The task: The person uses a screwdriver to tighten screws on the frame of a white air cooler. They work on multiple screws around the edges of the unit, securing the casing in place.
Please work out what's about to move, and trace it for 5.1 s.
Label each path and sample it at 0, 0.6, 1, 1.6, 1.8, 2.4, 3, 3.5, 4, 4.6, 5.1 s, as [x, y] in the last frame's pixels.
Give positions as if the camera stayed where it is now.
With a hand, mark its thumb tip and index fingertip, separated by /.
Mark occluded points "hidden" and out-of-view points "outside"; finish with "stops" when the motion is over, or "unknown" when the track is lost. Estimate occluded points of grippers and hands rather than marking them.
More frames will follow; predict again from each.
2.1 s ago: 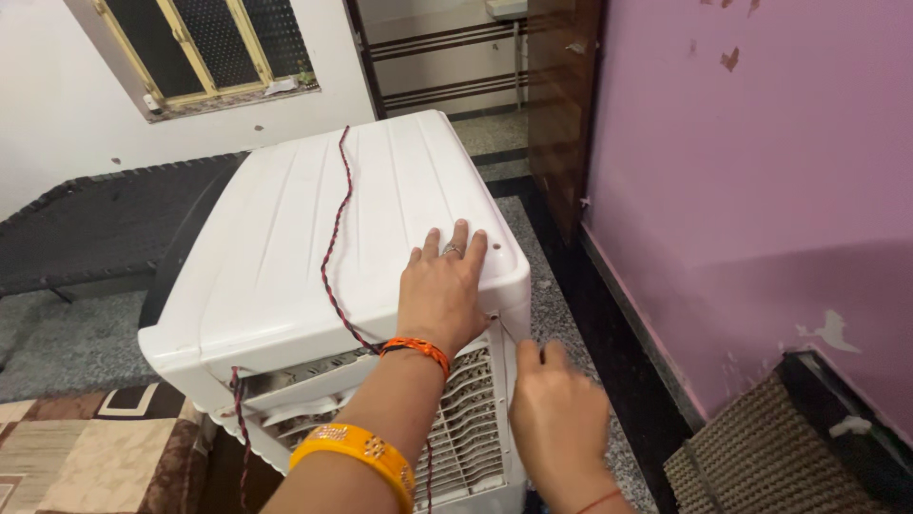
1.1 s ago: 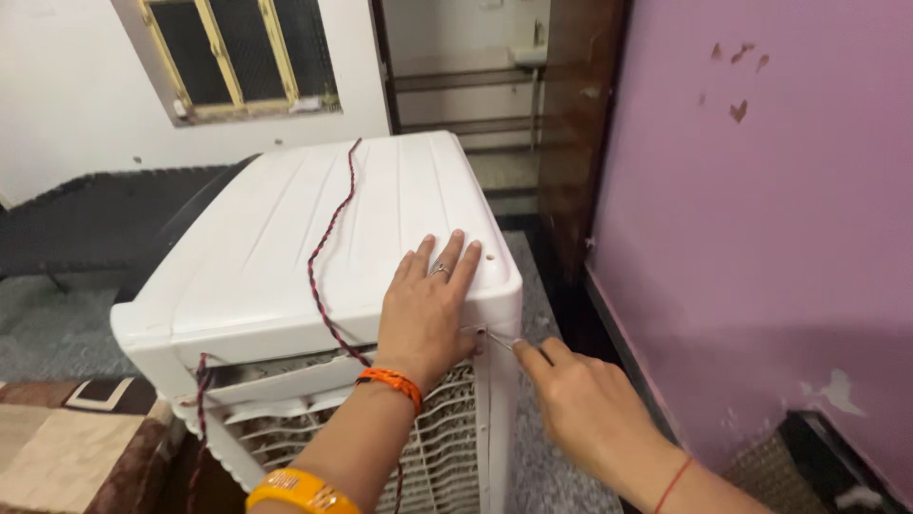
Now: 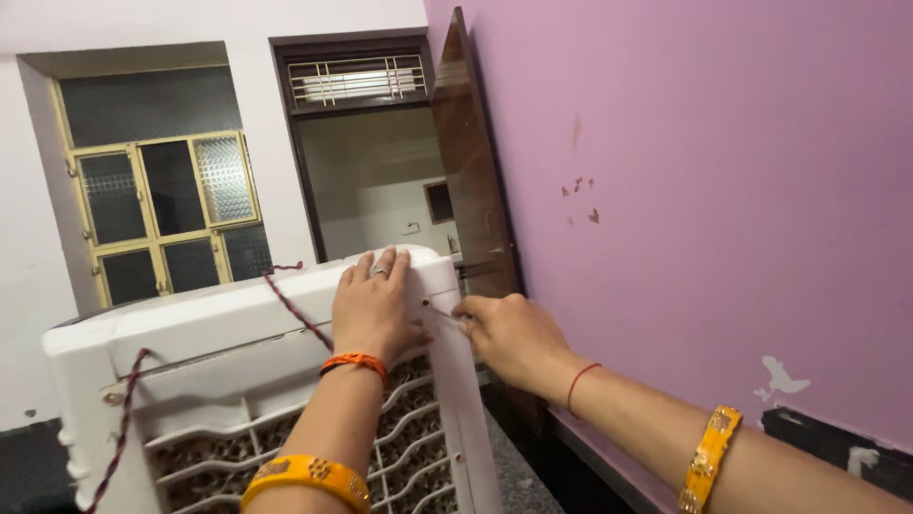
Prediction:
screwdriver with dark handle and metal shaft: [459, 318] [442, 307] [437, 302] [453, 294] [446, 298] [441, 330] [476, 314] [464, 323] [468, 296] [436, 300] [467, 289]
left hand: [424, 342]/[400, 251] [425, 343]/[400, 252] [440, 326]/[399, 247] [440, 337]/[400, 242] [440, 331]/[398, 245] [436, 321]/[401, 246] [431, 340]/[403, 245] [401, 324]/[367, 285] [421, 313]/[376, 297] [410, 299]/[373, 293] [415, 302]/[379, 294]
right hand: [465, 322]/[460, 312] [461, 310]/[442, 305] [454, 313]/[449, 311] [456, 302]/[446, 289] [440, 305]/[439, 294] [443, 335]/[438, 324] [478, 319]/[467, 306] [465, 330]/[460, 314] [475, 302]/[471, 293] [457, 320]/[460, 317] [474, 291]/[474, 285]

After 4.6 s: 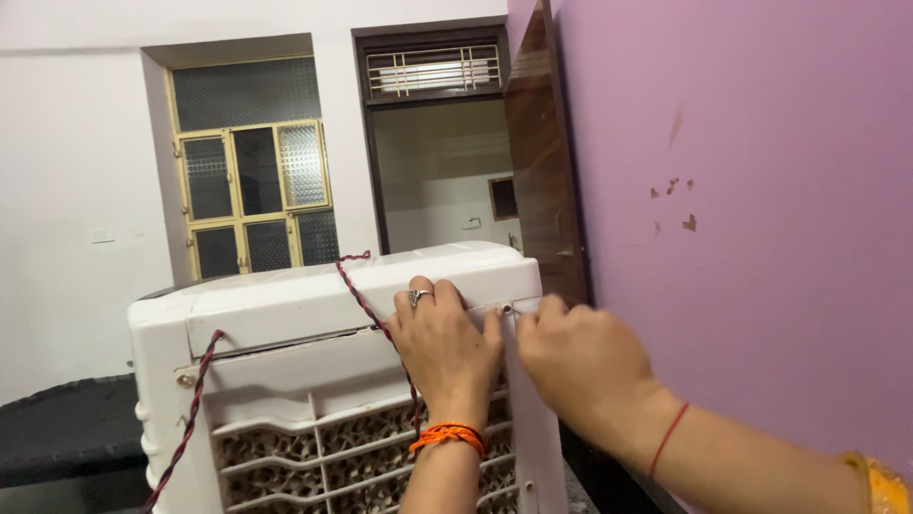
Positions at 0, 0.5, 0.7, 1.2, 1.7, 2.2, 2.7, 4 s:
screwdriver with dark handle and metal shaft: [524, 316] [558, 306] [550, 321] [548, 313] [504, 317] [361, 231] [364, 233] [528, 323]
left hand: [493, 311]/[454, 301] [498, 315]/[460, 302] [497, 315]/[458, 303] [497, 313]/[459, 298] [465, 311]/[465, 255] [306, 259]/[250, 259] [309, 284]/[247, 279] [503, 334]/[471, 256]
right hand: [547, 341]/[549, 338] [566, 309]/[566, 303] [561, 324]/[574, 321] [562, 321]/[568, 317] [530, 341]/[523, 333] [352, 241]/[374, 236] [357, 243]/[373, 246] [559, 345]/[545, 328]

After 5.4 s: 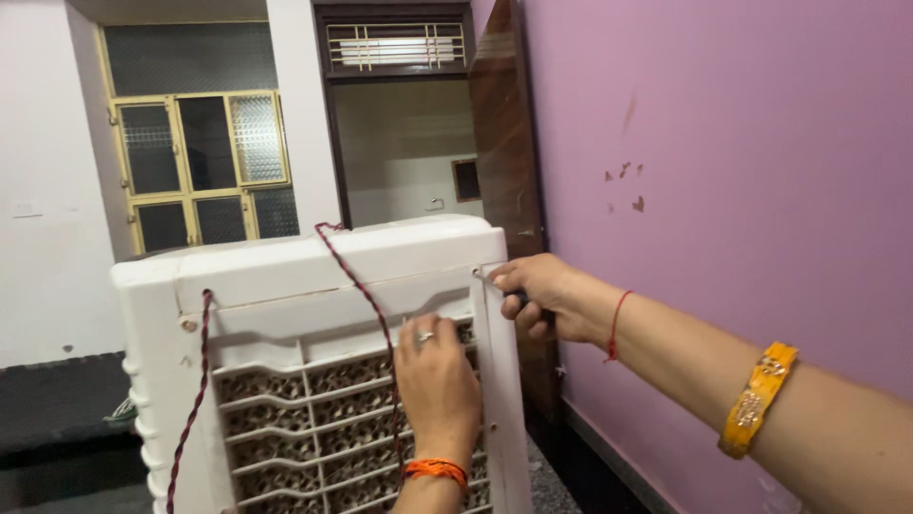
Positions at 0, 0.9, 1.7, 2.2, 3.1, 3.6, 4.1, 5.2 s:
screwdriver with dark handle and metal shaft: [511, 291] [493, 286] [484, 282] [489, 283] [487, 284] [482, 283] [513, 293] [484, 292]
left hand: [452, 347]/[446, 325] [435, 344]/[439, 326] [432, 343]/[434, 319] [432, 346]/[436, 320] [457, 322]/[462, 314] [467, 339]/[466, 323] [469, 330]/[468, 314] [459, 334]/[459, 313]
right hand: [507, 280]/[498, 285] [506, 289]/[486, 298] [522, 307]/[491, 264] [513, 299]/[508, 286] [504, 314]/[500, 306] [497, 296]/[490, 286] [509, 283]/[504, 291] [521, 296]/[489, 277]

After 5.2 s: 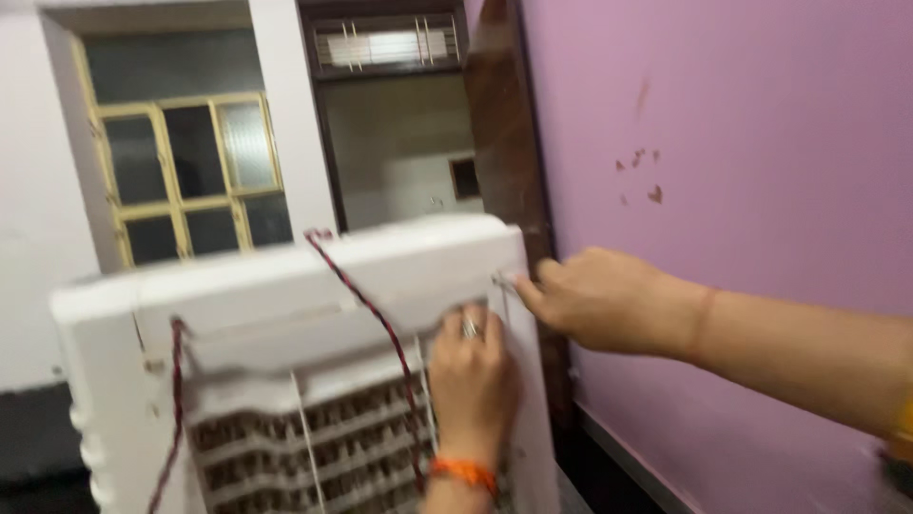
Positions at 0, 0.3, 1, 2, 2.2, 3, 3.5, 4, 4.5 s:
screwdriver with dark handle and metal shaft: [519, 293] [500, 295] outside outside outside outside outside outside outside
left hand: [493, 343]/[492, 319] [498, 373]/[500, 353] outside outside outside outside outside outside outside
right hand: [564, 296]/[525, 275] [530, 335]/[522, 323] outside outside outside outside outside outside outside

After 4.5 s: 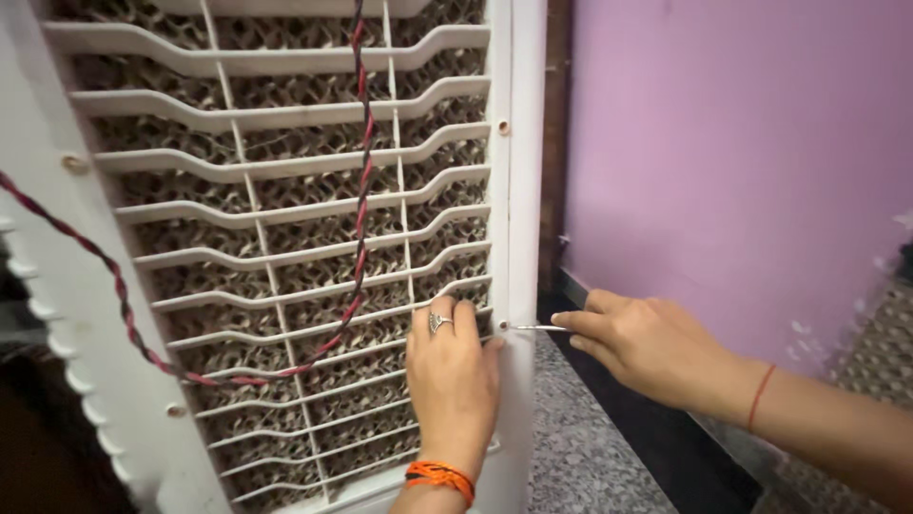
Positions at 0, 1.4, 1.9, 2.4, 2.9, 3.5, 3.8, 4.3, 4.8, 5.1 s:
screwdriver with dark handle and metal shaft: [564, 328] [539, 316] [536, 329] [549, 308] [550, 312] [533, 338] [544, 332] [555, 341] [540, 370] [574, 345]
right hand: [577, 344]/[556, 318] [571, 326]/[557, 315] [560, 349]/[544, 322] [565, 309]/[549, 300] [561, 311]/[551, 302] [559, 368]/[551, 350] [559, 338]/[557, 336] [559, 339]/[556, 347] [557, 375]/[541, 368] [580, 354]/[561, 333]

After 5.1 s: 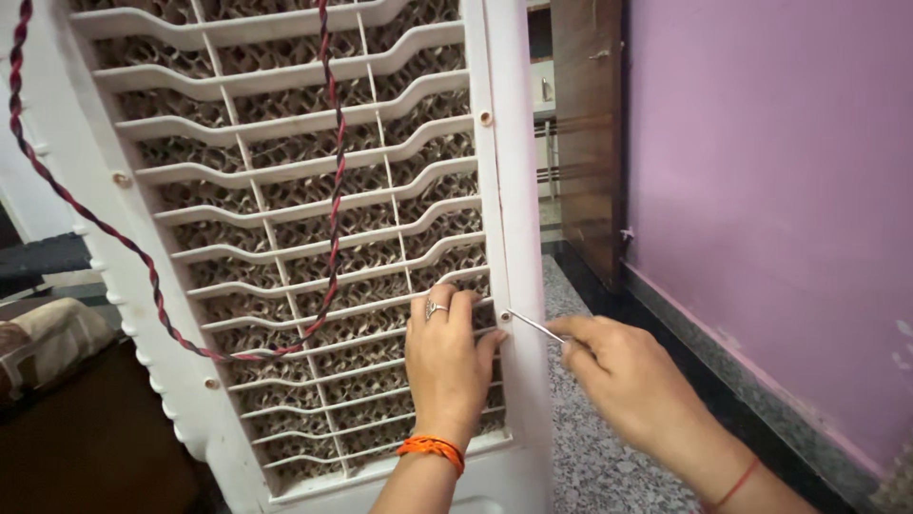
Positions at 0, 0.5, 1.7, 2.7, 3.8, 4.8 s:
screwdriver with dark handle and metal shaft: [562, 340] [599, 494] [551, 366] [505, 315] [503, 322] [517, 321]
left hand: [498, 338]/[473, 302] [553, 510]/[568, 485] [462, 384]/[473, 338] [482, 319]/[475, 294] [484, 327]/[477, 295] [490, 326]/[473, 296]
right hand: [564, 348]/[553, 328] [605, 511]/[591, 491] [554, 375]/[548, 365] [515, 320]/[518, 319] [509, 319]/[513, 320] [513, 322]/[523, 324]

